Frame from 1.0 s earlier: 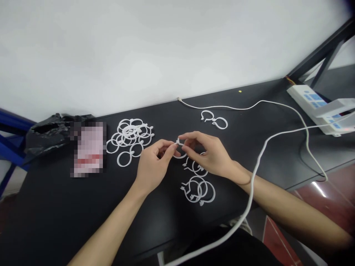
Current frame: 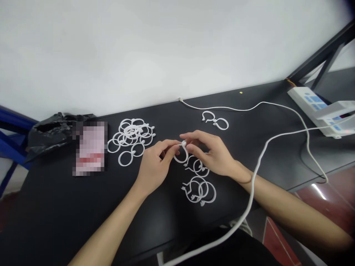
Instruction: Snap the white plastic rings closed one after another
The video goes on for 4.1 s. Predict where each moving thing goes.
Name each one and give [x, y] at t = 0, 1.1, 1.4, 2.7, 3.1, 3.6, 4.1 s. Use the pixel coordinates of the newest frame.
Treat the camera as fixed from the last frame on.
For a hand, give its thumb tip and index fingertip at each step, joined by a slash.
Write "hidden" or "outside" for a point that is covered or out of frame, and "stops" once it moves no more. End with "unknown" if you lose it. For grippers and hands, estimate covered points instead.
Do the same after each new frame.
white plastic ring: [181, 153] [183, 151] [172, 143] [156, 146] stops
white plastic ring: [209, 116] [209, 116] [209, 116] [207, 119] [206, 121] [203, 126] [201, 133]
left hand: [178, 145]/[182, 146] [188, 157]/[185, 142] [173, 148]/[172, 133] [157, 141]/[148, 133] [145, 143]/[143, 129] [141, 138]/[139, 127] [141, 126]/[145, 120]
right hand: [187, 147]/[180, 137] [188, 145]/[186, 148] [187, 141]/[186, 131] [210, 123]/[208, 122] [204, 125]/[205, 125] [198, 129]/[200, 119] [191, 137]/[195, 133]

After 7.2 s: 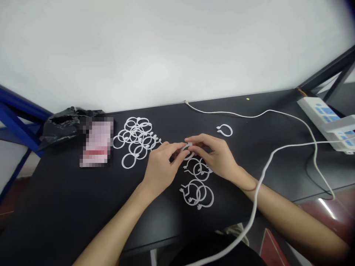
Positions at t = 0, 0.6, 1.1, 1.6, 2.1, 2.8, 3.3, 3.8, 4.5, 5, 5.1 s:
white plastic ring: [187, 151] [187, 150] [185, 156] [186, 150] [186, 152] [143, 132] hidden hidden hidden hidden hidden
white plastic ring: [226, 130] [226, 130] [226, 130] [226, 130] [226, 130] [222, 130] [208, 135] [188, 143] [180, 153] [183, 149] [183, 151]
left hand: [187, 151]/[187, 146] [183, 146]/[183, 148] [184, 148]/[189, 146] [190, 154]/[187, 140] [191, 157]/[188, 144] [154, 134]/[147, 122] [172, 144]/[172, 135] [189, 154]/[184, 139] [184, 151]/[183, 142] [189, 156]/[184, 139] [191, 161]/[185, 141]
right hand: [190, 148]/[185, 141] [191, 147]/[186, 138] [192, 150]/[185, 143] [192, 149]/[188, 144] [194, 149]/[191, 150] [211, 131]/[216, 128] [216, 134]/[213, 127] [196, 141]/[194, 139] [190, 153]/[183, 147] [194, 148]/[190, 146] [193, 148]/[190, 148]

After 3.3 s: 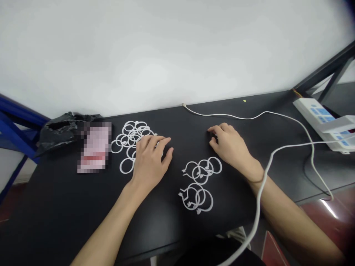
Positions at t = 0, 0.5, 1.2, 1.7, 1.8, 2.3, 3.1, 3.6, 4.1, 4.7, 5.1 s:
white plastic ring: [205, 138] [185, 147] [178, 158] [180, 153] [181, 155] [181, 160] [184, 165] [180, 157] [182, 156] [182, 155] [181, 161]
left hand: [170, 148]/[170, 139] [187, 158]/[182, 142] [182, 155]/[180, 146] [187, 160]/[182, 143] [189, 165]/[183, 144] [192, 165]/[182, 151] [196, 169]/[185, 168] [191, 161]/[179, 152] [179, 152]/[181, 153] [179, 151]/[182, 149] [178, 151]/[179, 151]
right hand: [214, 137]/[211, 130] [194, 145]/[191, 142] [188, 157]/[181, 151] [192, 151]/[187, 150] [191, 151]/[188, 151] [188, 152]/[192, 155] [182, 152]/[196, 163] [184, 152]/[186, 150] [186, 153]/[178, 145] [186, 153]/[181, 144] [186, 154]/[182, 149]

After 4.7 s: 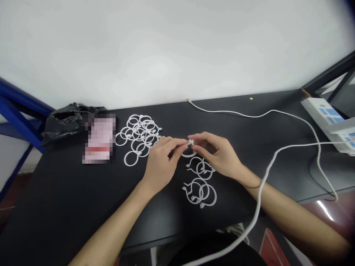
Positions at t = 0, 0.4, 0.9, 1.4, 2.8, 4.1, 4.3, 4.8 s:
white plastic ring: [189, 149] [188, 155] [186, 148] [186, 149] [151, 132] hidden hidden hidden
white plastic ring: [204, 170] [204, 170] [204, 170] [204, 170] [207, 159] [189, 150] [189, 151] [189, 160]
left hand: [185, 145]/[188, 144] [185, 146]/[186, 145] [194, 153]/[188, 139] [195, 156]/[188, 141] [159, 134]/[159, 123] [199, 160]/[190, 141] [200, 161]/[190, 144] [204, 165]/[190, 161]
right hand: [193, 148]/[187, 138] [193, 149]/[188, 144] [194, 146]/[192, 142] [195, 148]/[190, 146] [196, 152]/[196, 152] [197, 148]/[200, 148] [197, 147]/[201, 149] [190, 149]/[199, 160]

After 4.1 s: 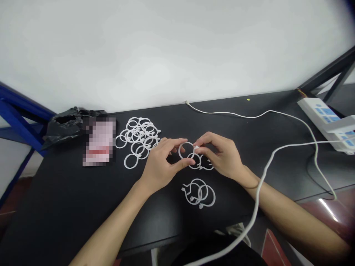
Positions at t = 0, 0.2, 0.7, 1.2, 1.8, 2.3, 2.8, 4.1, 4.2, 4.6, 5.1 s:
white plastic ring: [186, 151] [186, 152] [187, 160] [184, 153] [188, 152] [187, 151] [186, 154] [131, 149] [130, 148] hidden hidden
white plastic ring: [194, 160] [194, 160] [194, 160] [194, 160] [194, 160] [194, 160] [194, 160] [194, 160] [194, 161] [191, 157] [184, 147]
left hand: [196, 161]/[187, 142] [198, 161]/[187, 145] [201, 165]/[188, 162] [194, 158]/[184, 151] [185, 148]/[188, 146] [185, 148]/[187, 144] [184, 147]/[184, 145] [143, 149]/[133, 139] [138, 149]/[127, 140] [142, 146]/[135, 139] [178, 142]/[182, 140]
right hand: [195, 149]/[197, 149] [194, 148]/[198, 149] [187, 150]/[197, 161] [188, 148]/[191, 149] [189, 149]/[186, 142] [190, 148]/[188, 142] [190, 149]/[184, 145] [193, 149]/[193, 146] [192, 153]/[193, 149] [193, 149]/[195, 150] [193, 147]/[194, 147]

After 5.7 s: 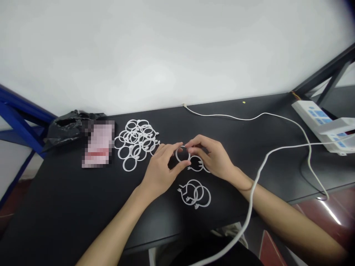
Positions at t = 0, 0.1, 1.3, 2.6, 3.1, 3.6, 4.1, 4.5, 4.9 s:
white plastic ring: [183, 154] [183, 156] [177, 158] [179, 154] [179, 153] [182, 157] [183, 157] [177, 151] [156, 139]
left hand: [190, 161]/[183, 145] [190, 162]/[184, 146] [189, 160]/[180, 158] [175, 148]/[180, 146] [177, 150]/[180, 146] [180, 153]/[179, 146] [189, 162]/[185, 146] [180, 155]/[178, 141] [159, 142]/[158, 128]
right hand: [189, 148]/[187, 149] [189, 149]/[188, 150] [181, 152]/[184, 154] [182, 154]/[182, 149] [183, 154]/[184, 148] [184, 153]/[183, 151] [186, 150]/[187, 153] [186, 148]/[185, 143] [194, 155]/[196, 155]

